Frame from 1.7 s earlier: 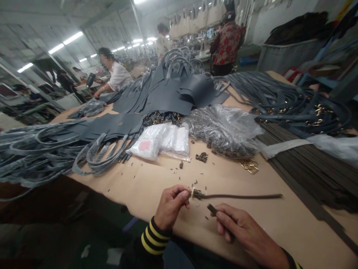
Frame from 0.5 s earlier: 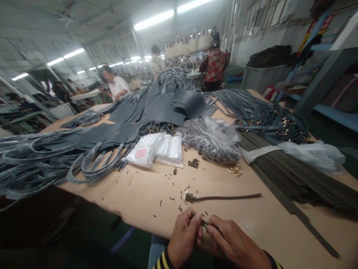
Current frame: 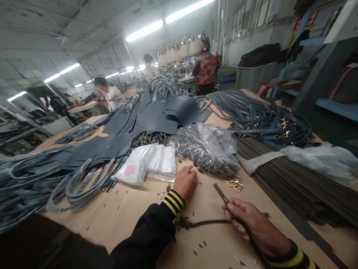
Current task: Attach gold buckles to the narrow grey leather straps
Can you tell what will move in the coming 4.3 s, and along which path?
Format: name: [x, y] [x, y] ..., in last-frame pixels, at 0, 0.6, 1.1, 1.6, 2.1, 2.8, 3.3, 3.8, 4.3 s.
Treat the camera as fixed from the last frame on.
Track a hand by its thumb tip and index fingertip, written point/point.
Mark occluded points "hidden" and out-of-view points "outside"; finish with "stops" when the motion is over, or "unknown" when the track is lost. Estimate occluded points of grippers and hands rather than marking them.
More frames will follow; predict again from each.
narrow grey leather strap: [241, 220] [240, 224] [248, 229] [235, 242] outside outside outside outside outside
gold buckle: hidden [193, 173] [210, 191] [217, 242] outside outside outside outside outside
left hand: [196, 179]/[198, 178] [192, 174]/[193, 173] [211, 192]/[214, 194] [215, 245]/[227, 244] outside outside outside outside outside
right hand: [225, 201]/[225, 211] [224, 204]/[225, 219] [223, 207]/[225, 214] [216, 246]/[225, 254] outside outside outside outside outside

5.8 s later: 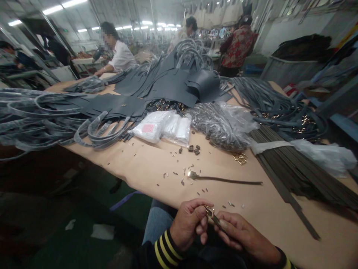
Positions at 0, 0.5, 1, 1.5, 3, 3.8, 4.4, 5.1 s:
narrow grey leather strap: [218, 223] [214, 217] [210, 209] [206, 210] [212, 221] [211, 218] [214, 218] [222, 229]
gold buckle: [209, 211] [215, 218] [208, 212] [205, 215] [208, 221] [209, 215] [212, 215] [217, 226]
left hand: [206, 209]/[213, 208] [215, 213]/[217, 215] [207, 207]/[205, 212] [202, 202]/[202, 206] [209, 225]/[216, 224] [212, 218]/[208, 218] [212, 219]/[210, 214] [223, 241]/[215, 221]
right hand: [217, 219]/[215, 231] [214, 216]/[209, 224] [208, 210]/[214, 213] [206, 212]/[212, 216] [210, 217]/[217, 225] [213, 219]/[213, 221] [214, 219]/[217, 222] [223, 231]/[226, 232]

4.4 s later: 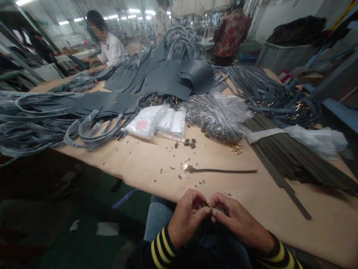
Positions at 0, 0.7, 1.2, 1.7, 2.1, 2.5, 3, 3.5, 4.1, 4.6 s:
narrow grey leather strap: [210, 208] [218, 219] [215, 221] [216, 216] [242, 199] [212, 173] [207, 168] [207, 168] [207, 167] [211, 168]
gold buckle: [208, 206] [213, 216] [209, 217] [207, 210] [199, 198] [185, 180] [187, 177] [186, 177] [186, 177] [191, 183]
left hand: [208, 210]/[207, 205] [219, 230]/[211, 211] [209, 216]/[206, 210] [213, 214]/[202, 207] [204, 199]/[200, 204] [191, 177]/[189, 183] [191, 175]/[190, 181] [191, 175]/[190, 181] [191, 173]/[188, 180] [196, 180]/[194, 188]
right hand: [211, 210]/[213, 212] [219, 220]/[222, 221] [218, 223]/[221, 224] [221, 215]/[220, 218] [214, 202]/[209, 206] [199, 169]/[199, 172] [191, 139]/[195, 140] [189, 140]/[191, 139] [207, 167]/[213, 169] [205, 179]/[206, 186]

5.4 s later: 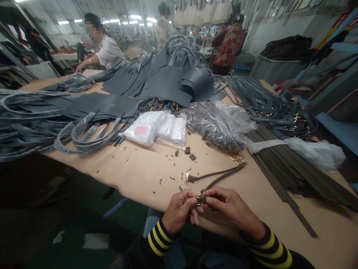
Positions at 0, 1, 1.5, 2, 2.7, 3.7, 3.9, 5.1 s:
narrow grey leather strap: [215, 182] [224, 193] [218, 203] [216, 207] [210, 208] [237, 193] [224, 176] [225, 179]
gold buckle: [198, 200] [192, 200] [195, 199] [195, 202] [200, 206] hidden hidden [190, 182]
small leather keeper loop: [203, 199] [205, 199] [210, 203] [208, 205] [207, 206] hidden hidden hidden
left hand: [198, 198]/[198, 203] [202, 200]/[200, 203] [202, 201]/[204, 202] [200, 203]/[203, 204] [206, 210]/[210, 204] [202, 193]/[206, 193] [200, 184]/[203, 182] [192, 194]/[190, 198]
right hand: [205, 200]/[203, 201] [214, 196]/[208, 190] [214, 206]/[219, 215] [212, 208]/[219, 217] [208, 208]/[215, 222] [217, 189]/[219, 194] [243, 163]/[239, 167] [221, 238]/[228, 242]

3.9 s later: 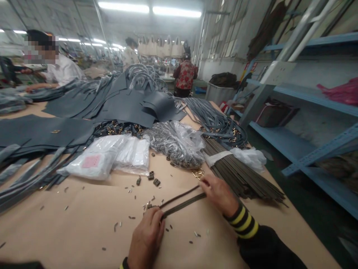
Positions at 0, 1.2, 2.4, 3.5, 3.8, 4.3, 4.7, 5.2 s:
narrow grey leather strap: hidden outside outside outside outside outside outside [165, 263]
left hand: [162, 220]/[166, 216] [151, 241]/[151, 245] [89, 247]/[91, 249] [155, 258]/outside [156, 265]/[159, 265] outside outside outside
right hand: [201, 184]/[199, 187] outside outside outside outside outside outside [162, 266]/outside

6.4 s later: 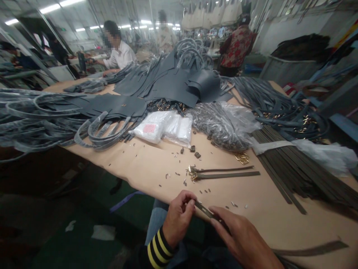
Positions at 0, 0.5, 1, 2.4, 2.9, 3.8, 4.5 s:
narrow grey leather strap: [221, 221] [213, 210] [226, 190] [225, 200] [213, 200] [295, 182] [279, 178]
small leather keeper loop: hidden [197, 154] hidden [218, 192] hidden hidden hidden
bunch of gold buckles: [242, 158] [242, 158] [242, 158] [242, 158] [242, 158] [251, 149] [207, 152]
left hand: [196, 201]/[196, 202] [200, 201]/[200, 203] [200, 154]/[201, 158] [215, 193]/[220, 199] [216, 195]/[213, 205] [255, 159]/[252, 160] [204, 148]/[203, 151]
right hand: [212, 220]/[204, 214] [205, 207]/[213, 220] [214, 177]/[218, 189] [219, 194]/[225, 208] [213, 198]/[214, 204] [290, 167]/[284, 169] [274, 169]/[271, 173]

